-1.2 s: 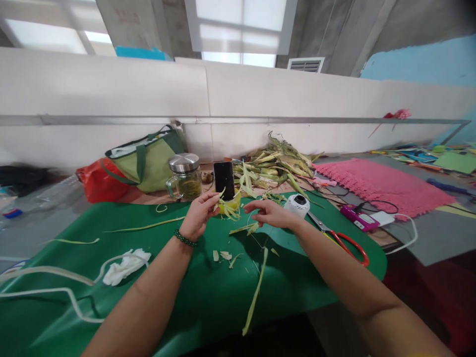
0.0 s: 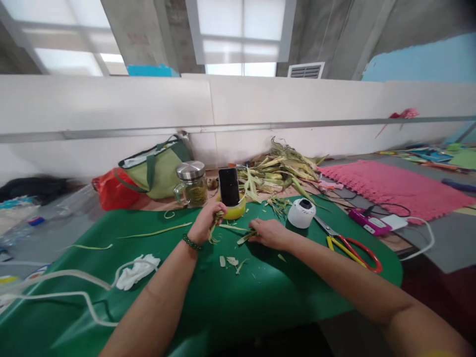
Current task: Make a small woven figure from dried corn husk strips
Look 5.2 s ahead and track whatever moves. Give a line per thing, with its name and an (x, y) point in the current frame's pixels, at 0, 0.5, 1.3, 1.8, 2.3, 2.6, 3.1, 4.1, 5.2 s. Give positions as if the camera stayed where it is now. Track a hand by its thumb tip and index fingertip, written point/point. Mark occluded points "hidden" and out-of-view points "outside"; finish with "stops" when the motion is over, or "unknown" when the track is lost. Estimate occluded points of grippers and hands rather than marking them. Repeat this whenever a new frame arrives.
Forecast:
long green husk strip: (237, 229) (243, 228) (204, 188) (208, 189) (211, 191) (213, 192) stops
thin light green husk strip: (214, 226) (204, 211) (192, 193) (196, 193) (200, 195) (202, 197) stops
piece of white string: hidden hidden (245, 261) (252, 258) (281, 249) hidden hidden hidden hidden
left hand: (227, 211)/(227, 215) (227, 226)/(229, 229) (193, 200)/(193, 204) (197, 200)/(196, 204) (198, 202)/(197, 206) (199, 203)/(198, 206) stops
right hand: (252, 234)/(252, 231) (269, 235)/(265, 234) (249, 253)/(250, 232) (288, 243)/(279, 235) (300, 231)/(296, 230) unknown

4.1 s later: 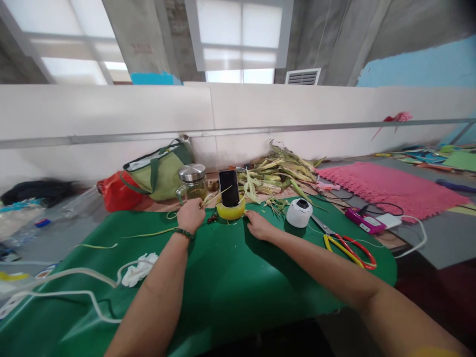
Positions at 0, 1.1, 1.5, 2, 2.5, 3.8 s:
long green husk strip: (216, 195) (215, 195) (216, 195) (222, 210) (207, 211) hidden
thin light green husk strip: (206, 199) (205, 199) hidden hidden hidden (191, 224)
left hand: (203, 206)/(204, 209) (203, 205)/(203, 209) (203, 206)/(204, 209) (206, 219)/(207, 221) (190, 218)/(192, 217) (241, 210)/(235, 202)
right hand: (248, 223)/(242, 216) (243, 225)/(242, 227) (211, 270)/(204, 271) (247, 217)/(242, 216) (241, 238)/(233, 231) (237, 222)/(243, 229)

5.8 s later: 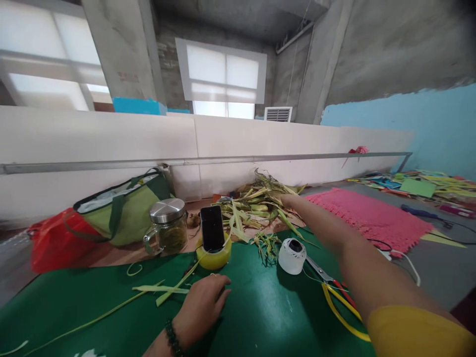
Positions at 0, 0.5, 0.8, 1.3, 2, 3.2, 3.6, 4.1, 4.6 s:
pale tapered corn husk: hidden hidden hidden (250, 190) (224, 257) (225, 256) (224, 256) (218, 256) (208, 252)
broad yellow-green corn husk: hidden hidden hidden hidden hidden (241, 240) (242, 241) (239, 238) (251, 218)
left hand: (227, 289)/(231, 286) (228, 297)/(234, 295) (229, 298)/(234, 295) (228, 273)/(230, 262) (231, 272)/(231, 267) (230, 267)/(228, 265) (226, 263)/(227, 259) (213, 260)/(214, 246) (204, 253)/(201, 259)

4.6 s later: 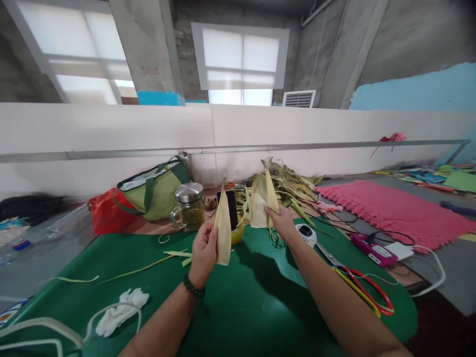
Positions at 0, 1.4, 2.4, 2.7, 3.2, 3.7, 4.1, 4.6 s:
pale tapered corn husk: (223, 226) (232, 240) (249, 267) (247, 263) (245, 232) (237, 228) (236, 224) (231, 222)
broad yellow-green corn husk: (263, 201) (261, 212) stops
left hand: (220, 227)/(217, 232) (231, 230)/(227, 242) (236, 235)/(232, 240) (240, 238)/(235, 239) (243, 243)/(240, 252) (242, 242)/(236, 235) (237, 234)/(239, 242) (240, 238)/(238, 241)
right hand: (266, 208)/(264, 209) (241, 244)/(247, 256) (241, 238)/(250, 252) (240, 237)/(250, 250) (240, 244)/(243, 238) (241, 238)/(244, 244) (243, 241)/(242, 233) (239, 249)/(240, 238)

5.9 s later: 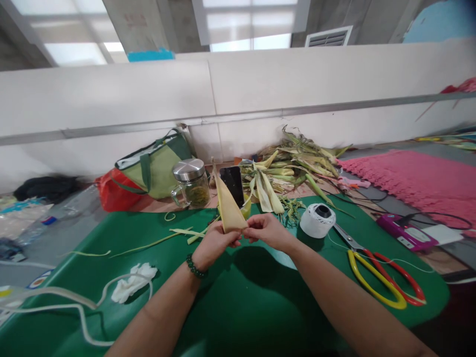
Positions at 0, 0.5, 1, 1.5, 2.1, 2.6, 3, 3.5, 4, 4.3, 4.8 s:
pale tapered corn husk: (229, 208) (230, 210) (230, 212) (231, 211) (235, 218) (117, 188) (224, 209) (225, 207) (228, 207) (229, 208) (231, 205)
narrow pale husk strip: hidden hidden hidden hidden hidden (261, 190) (257, 207) (247, 212) (245, 214) (240, 213) (243, 218)
left hand: (246, 233)/(245, 232) (247, 235)/(246, 235) (245, 235)/(242, 240) (236, 239)/(238, 241) (241, 249)/(240, 260) (160, 197)/(155, 202) (244, 223)/(236, 234) (244, 226)/(237, 237) (245, 229)/(238, 238) (244, 228)/(240, 236) (246, 221)/(241, 235)
right hand: (240, 233)/(243, 234) (242, 235)/(243, 236) (244, 235)/(243, 238) (245, 237)/(245, 241) (249, 221)/(250, 227) (258, 210)/(257, 217) (251, 219)/(255, 222) (243, 229)/(250, 231) (241, 230)/(249, 232) stops

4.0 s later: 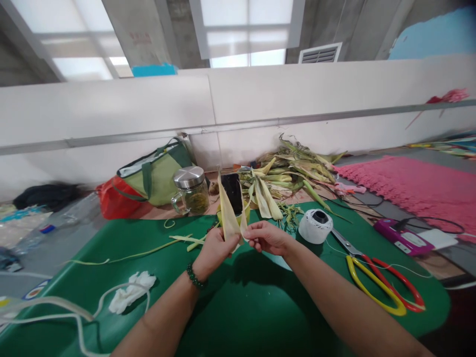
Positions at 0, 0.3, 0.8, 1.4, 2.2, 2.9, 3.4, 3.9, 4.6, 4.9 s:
pale tapered corn husk: (228, 213) (228, 214) (231, 211) (230, 211) (235, 212) (232, 213) (233, 235) (70, 217) (229, 216) (232, 216)
narrow pale husk strip: (244, 220) (239, 219) (242, 224) hidden hidden (225, 237) (251, 219) (262, 198) (244, 210) (248, 212)
left hand: (244, 235)/(237, 245) (244, 235)/(239, 242) (245, 227)/(240, 241) (244, 227)/(241, 237) (246, 239)/(244, 242) (240, 238)/(238, 246) (232, 266)/(223, 270) (142, 213)/(128, 213) (243, 239)/(239, 244) (245, 242)/(242, 249)
right hand: (240, 236)/(249, 238) (239, 236)/(248, 236) (237, 238)/(247, 238) (239, 236)/(244, 230) (239, 237)/(243, 239) (244, 239)/(243, 241) (258, 217)/(258, 220) (257, 214)/(261, 216) (239, 242)/(248, 236) (238, 246)/(243, 239)

